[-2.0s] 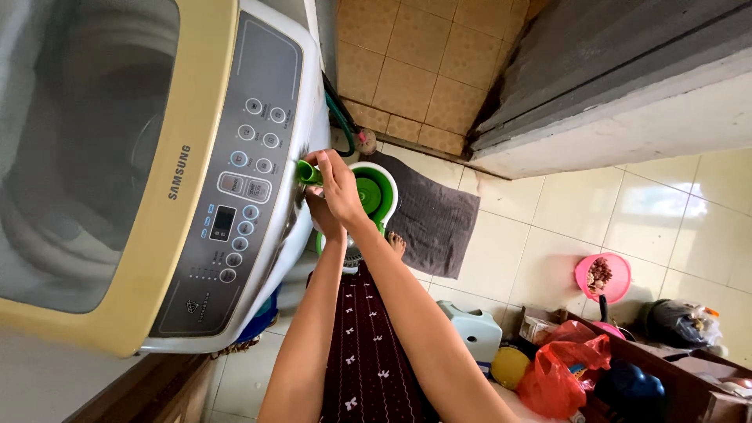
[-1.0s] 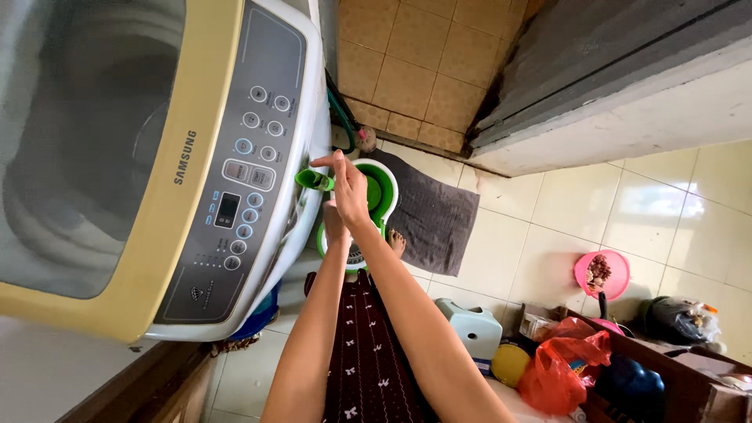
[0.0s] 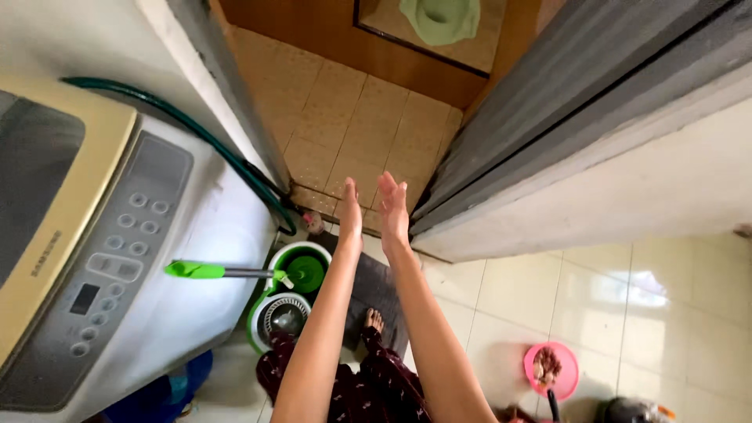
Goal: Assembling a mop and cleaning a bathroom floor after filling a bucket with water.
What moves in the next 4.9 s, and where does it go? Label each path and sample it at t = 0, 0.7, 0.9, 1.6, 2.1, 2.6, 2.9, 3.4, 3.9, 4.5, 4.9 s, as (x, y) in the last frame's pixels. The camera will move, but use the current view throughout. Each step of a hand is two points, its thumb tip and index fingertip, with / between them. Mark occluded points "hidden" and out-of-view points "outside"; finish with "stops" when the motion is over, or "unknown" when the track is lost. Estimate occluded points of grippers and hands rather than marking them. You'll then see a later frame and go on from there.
left hand: (350, 182)/(350, 180) (362, 94)/(364, 95) (358, 51)/(359, 59) outside outside outside outside outside outside outside outside
right hand: (405, 185)/(386, 172) (423, 94)/(399, 87) (416, 54)/(393, 50) outside outside outside outside outside outside outside outside

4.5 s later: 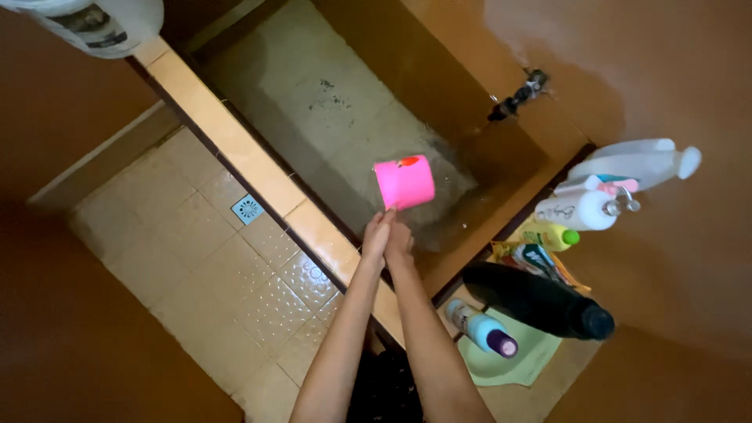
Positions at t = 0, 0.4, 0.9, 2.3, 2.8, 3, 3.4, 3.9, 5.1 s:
pink plastic water dipper: (404, 183) (383, 187) (386, 164) (155, 359) outside outside outside outside outside
left hand: (391, 207)/(390, 210) (383, 203)/(389, 200) (384, 212)/(394, 207) (194, 394)/(213, 390) outside outside outside outside outside
right hand: (384, 222)/(389, 227) (385, 217)/(387, 211) (394, 224)/(387, 211) (220, 408)/(210, 402) outside outside outside outside outside

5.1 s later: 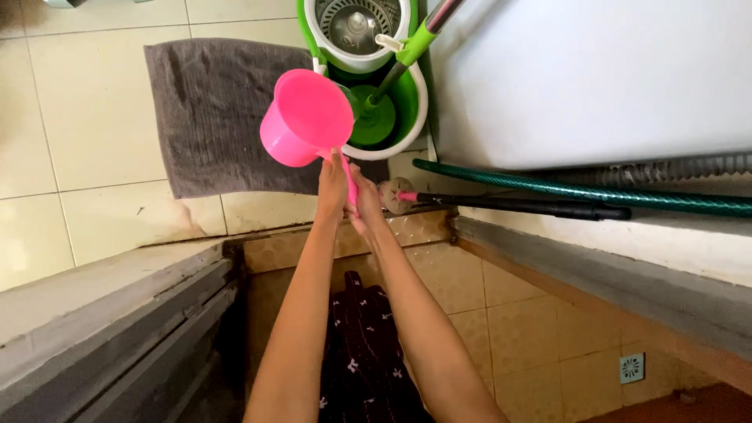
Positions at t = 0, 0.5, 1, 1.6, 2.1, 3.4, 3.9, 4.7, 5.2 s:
pink plastic water dipper: (308, 118) (299, 105) (295, 98) (321, 85) (304, 91) outside outside outside outside
left hand: (332, 149)/(348, 155) (340, 135)/(341, 155) (346, 136)/(331, 145) (367, 137)/(345, 141) (352, 144)/(339, 149) outside outside outside outside
right hand: (356, 167)/(340, 170) (352, 149)/(341, 156) (349, 152)/(338, 152) (364, 154)/(352, 151) (361, 149)/(345, 152) outside outside outside outside

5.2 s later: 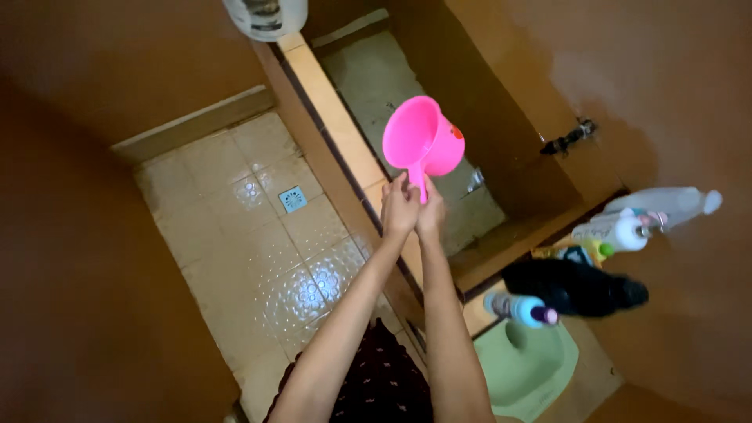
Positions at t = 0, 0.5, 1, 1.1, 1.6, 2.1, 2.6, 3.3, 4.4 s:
pink plastic water dipper: (422, 140) (433, 153) (417, 136) (420, 125) (367, 84) (221, 220) (183, 320) outside outside
left hand: (414, 185)/(403, 174) (429, 181)/(422, 176) (423, 165)/(414, 161) (417, 154)/(406, 150) (374, 138)/(392, 150) (262, 246)/(278, 241) (234, 324)/(245, 318) outside/(245, 408) outside
right hand: (412, 187)/(421, 171) (418, 176)/(418, 176) (422, 169)/(413, 167) (421, 161)/(418, 157) (390, 141)/(378, 134) (273, 251)/(264, 247) (239, 326)/(232, 327) (243, 415)/(243, 418) outside

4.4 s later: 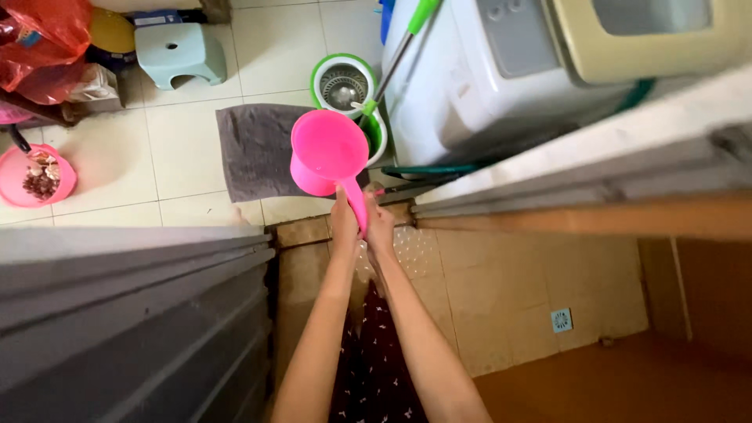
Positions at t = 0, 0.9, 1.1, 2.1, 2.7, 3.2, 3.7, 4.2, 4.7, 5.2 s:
pink plastic water dipper: (329, 153) (319, 137) (317, 135) (316, 123) (328, 136) (372, 217) (502, 290) outside outside outside
left hand: (336, 187)/(359, 193) (338, 152)/(348, 158) (341, 150)/(348, 159) (342, 143)/(347, 151) (346, 177)/(357, 177) (396, 241)/(399, 243) (519, 319)/(518, 316) outside outside outside
right hand: (371, 194)/(362, 218) (353, 162)/(346, 168) (354, 161)/(348, 165) (354, 150)/(348, 157) (365, 174)/(363, 189) (416, 244)/(409, 262) (532, 328)/(517, 335) outside outside outside

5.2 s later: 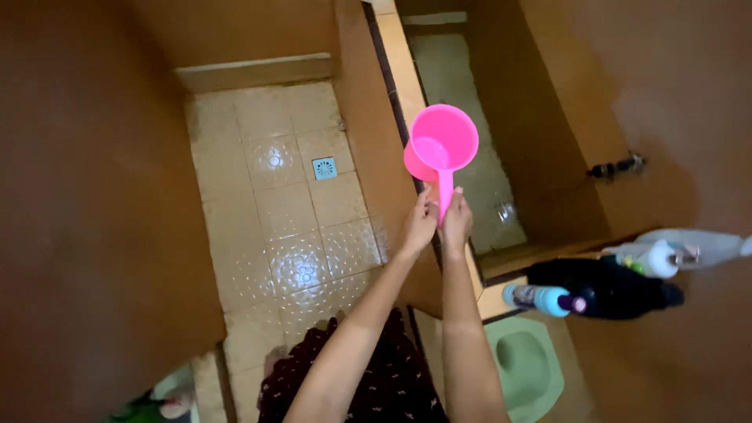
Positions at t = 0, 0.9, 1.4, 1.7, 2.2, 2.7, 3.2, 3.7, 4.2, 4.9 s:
pink plastic water dipper: (441, 142) (433, 156) (433, 156) (433, 156) (433, 156) hidden hidden hidden hidden hidden
left hand: (434, 203)/(429, 185) (394, 313)/(400, 295) (376, 366)/(385, 345) (368, 372)/(376, 349) (325, 385)/(339, 363) outside outside outside outside outside
right hand: (460, 186)/(448, 194) (413, 326)/(411, 303) (398, 383)/(401, 355) (391, 385)/(393, 358) (350, 407)/(357, 376) outside outside outside outside outside

